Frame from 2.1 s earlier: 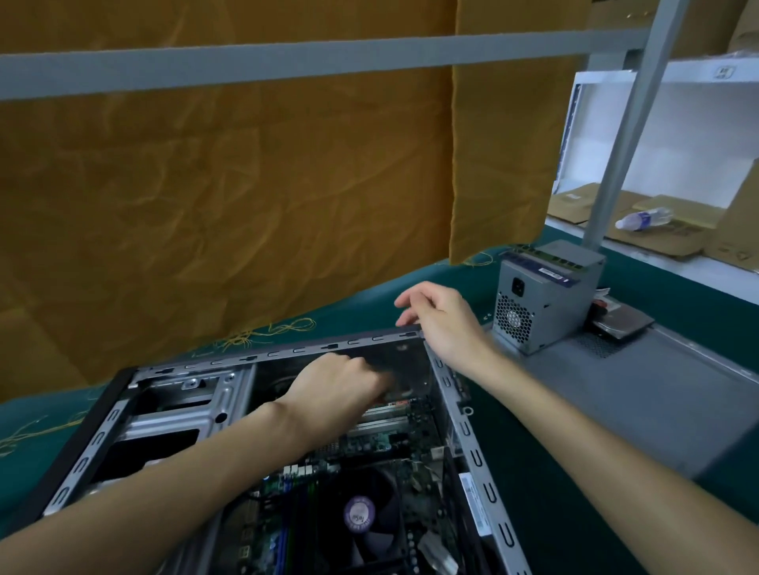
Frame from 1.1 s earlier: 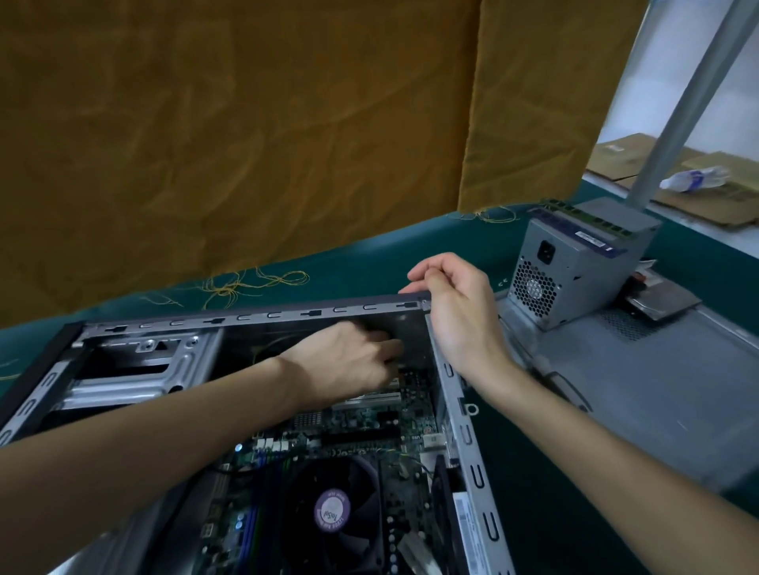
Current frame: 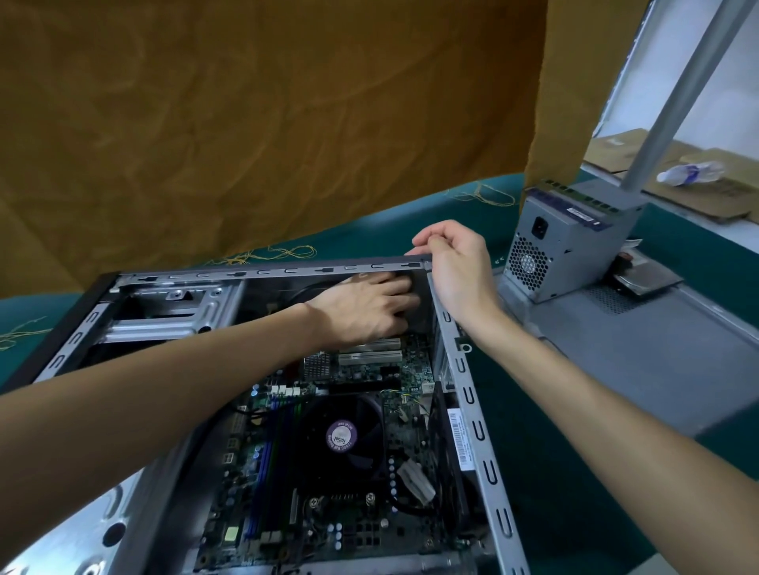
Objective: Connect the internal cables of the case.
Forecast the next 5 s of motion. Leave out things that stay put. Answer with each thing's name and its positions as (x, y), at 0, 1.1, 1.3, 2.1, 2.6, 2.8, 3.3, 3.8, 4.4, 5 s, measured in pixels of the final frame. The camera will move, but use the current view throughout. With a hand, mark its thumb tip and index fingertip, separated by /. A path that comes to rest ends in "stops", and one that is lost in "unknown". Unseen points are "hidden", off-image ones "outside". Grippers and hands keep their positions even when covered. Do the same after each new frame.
black cable with yellow plug: (318, 287) (348, 292) (344, 300) stops
case fan cable with white plug: (412, 403) (412, 403) (412, 403) (412, 403) (412, 403) (412, 403) (412, 403) (403, 386) (365, 359) hidden
left hand: (372, 327)/(381, 328) (386, 343)/(384, 343) (369, 352)/(385, 354) (379, 350)/(402, 332) (343, 350)/(383, 327) (343, 346)/(379, 328) (353, 349)/(362, 341) (349, 352)/(370, 337) (340, 366)/(357, 372) (282, 270)/(304, 252)
right hand: (435, 239)/(416, 243) (434, 238)/(415, 244) (435, 237)/(416, 243) (432, 239)/(415, 244) (400, 282)/(376, 298) (400, 322)/(406, 343) (409, 336)/(429, 358) (412, 351)/(426, 366) (418, 357)/(423, 373) (355, 356)/(393, 324)

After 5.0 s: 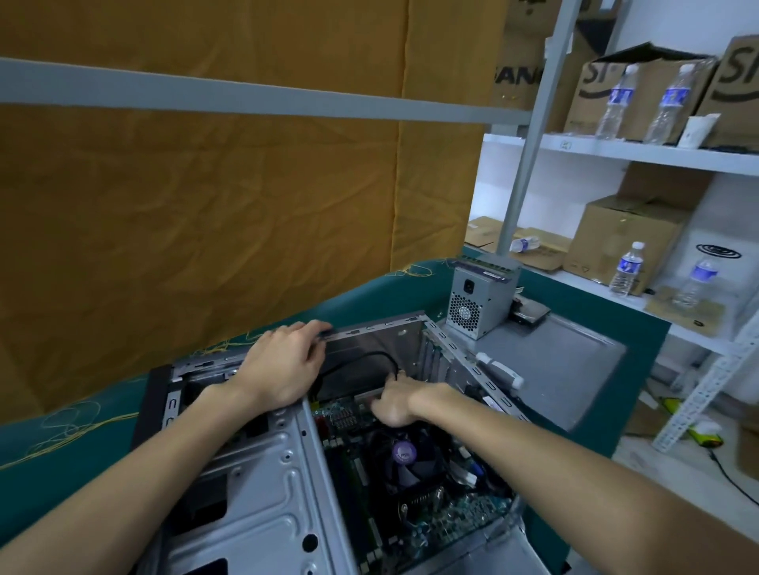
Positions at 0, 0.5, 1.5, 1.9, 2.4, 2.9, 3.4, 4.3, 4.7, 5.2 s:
left hand: (325, 336)/(330, 322) (319, 340)/(329, 320) (315, 340)/(327, 320) (316, 340)/(326, 319) (319, 346)/(326, 321) (308, 342)/(324, 326) (325, 349)/(323, 320) (390, 395)/(396, 383) (394, 399)/(398, 376) (396, 401)/(407, 386)
right hand: (374, 401)/(391, 372) (389, 409)/(398, 406) (388, 405)/(397, 409) (388, 405)/(395, 406) (377, 341)/(374, 325) (345, 366)/(354, 362) (364, 329)/(358, 336) (394, 303)/(413, 324) stops

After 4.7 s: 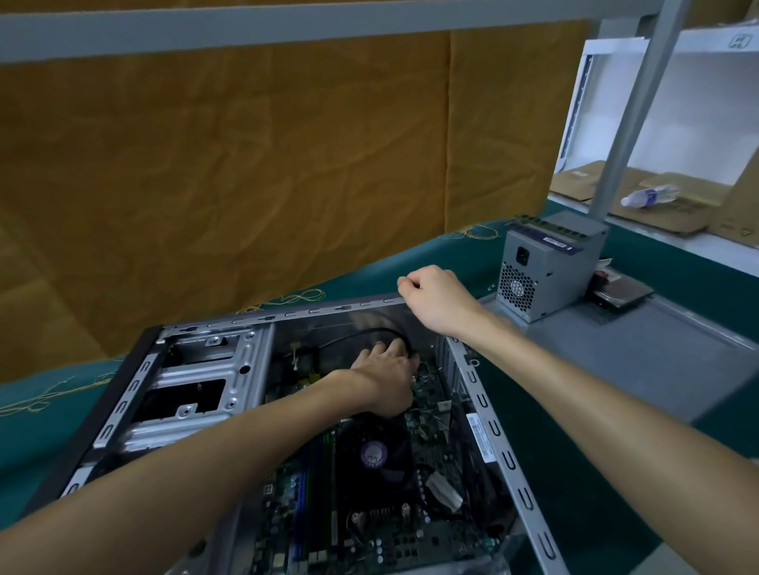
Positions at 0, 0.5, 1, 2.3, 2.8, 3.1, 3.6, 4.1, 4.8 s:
case fan cable with white plug: hidden hidden (424, 421) (374, 362) (372, 368) (420, 398) (429, 412) stops
left hand: (396, 384)/(412, 357) (395, 388)/(418, 371) (437, 406)/(428, 423) (364, 361)/(374, 349) (370, 353)/(378, 358) (342, 338)/(341, 347) (330, 332)/(344, 312) (322, 335)/(325, 294) (320, 332)/(326, 293)
right hand: (403, 277)/(423, 302) (405, 279)/(425, 302) (405, 279)/(425, 301) (379, 360)/(380, 366) (375, 367)/(381, 376) (410, 392)/(421, 390) (420, 404)/(432, 405) stops

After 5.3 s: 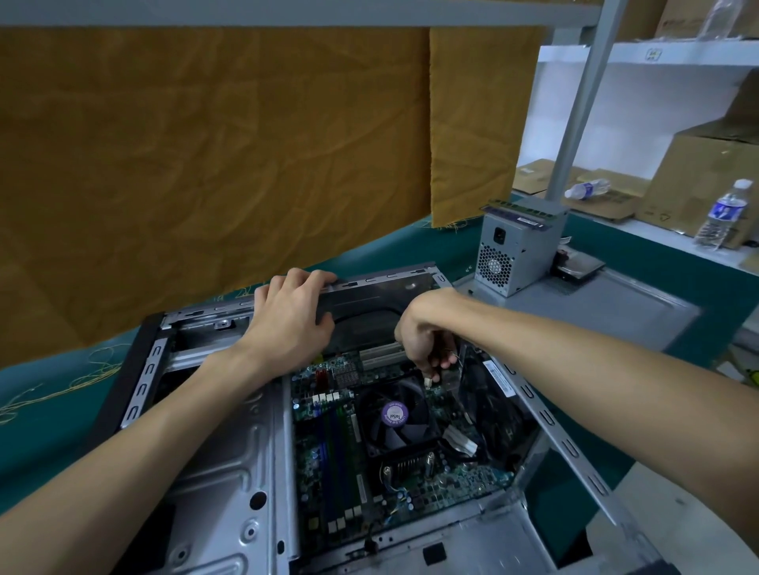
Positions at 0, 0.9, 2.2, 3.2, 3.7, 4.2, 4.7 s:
CPU fan cable with brown plug: (396, 493) (396, 493) (396, 493) (396, 493) (396, 493) (372, 512) (389, 451)
left hand: (329, 310)/(331, 273) (332, 314)/(331, 272) (334, 319)/(330, 274) (330, 343)/(331, 309) (328, 344)/(335, 330) (321, 377)/(329, 368) (332, 377)/(347, 385)
right hand: (426, 367)/(437, 372) (429, 380)/(438, 372) (426, 381)/(436, 368) (451, 436)/(423, 387) (435, 358)/(431, 366) (381, 501)/(399, 492) (349, 418)/(373, 453)

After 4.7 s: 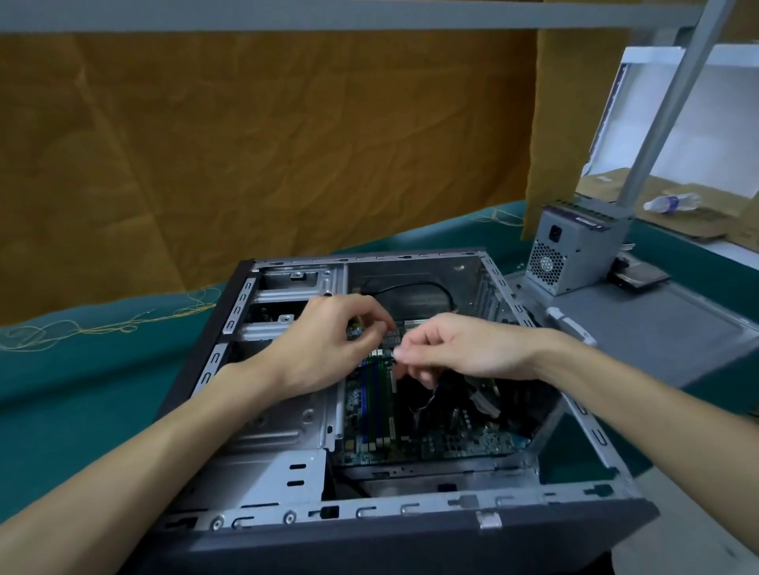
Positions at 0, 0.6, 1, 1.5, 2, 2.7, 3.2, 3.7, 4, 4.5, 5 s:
CPU fan cable with brown plug: (421, 391) (422, 369) (416, 356) (402, 376) (415, 444) hidden hidden (406, 447) (414, 445) hidden hidden
left hand: (382, 321)/(393, 330) (397, 324)/(402, 326) (404, 343)/(406, 323) (402, 354)/(410, 361) (381, 331)/(381, 337) (379, 331)/(381, 339) (381, 335)/(382, 340) (381, 335)/(381, 340) (381, 332)/(381, 340) (381, 335)/(382, 340) (361, 356)/(341, 324)
right hand: (392, 352)/(408, 384) (408, 328)/(402, 340) (407, 333)/(400, 342) (408, 376)/(405, 387) (425, 424)/(442, 420) (428, 441)/(428, 428) (425, 430)/(428, 423) (412, 439)/(420, 422) (427, 437)/(444, 440) (437, 431)/(441, 435) (393, 381)/(413, 381)

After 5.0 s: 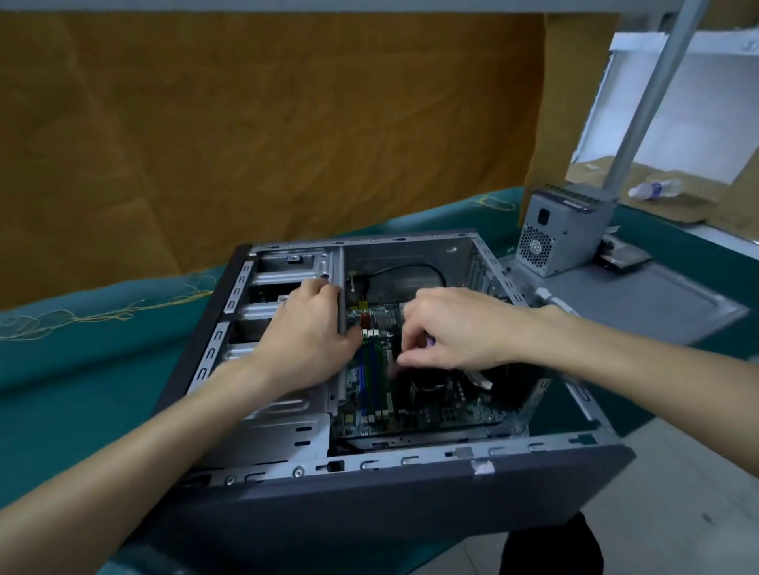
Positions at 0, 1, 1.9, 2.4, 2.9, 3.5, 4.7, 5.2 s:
open desktop computer case: (374, 362) (371, 346) (417, 341) (410, 340) stops
CPU fan cable with brown plug: hidden hidden hidden (348, 327) (356, 333) (390, 386) (365, 383) (360, 382)
left hand: (359, 332)/(338, 303) (319, 302)/(376, 258) (303, 276)/(324, 265) (333, 290)/(355, 283) (336, 310)/(339, 307) (316, 271)/(328, 274) stops
right hand: (391, 354)/(409, 355) (482, 267)/(487, 253) (356, 375)/(367, 378) (342, 317)/(337, 331) (349, 325)/(341, 335) (362, 381)/(371, 377) (370, 380)/(371, 376) (375, 375)/(377, 372)

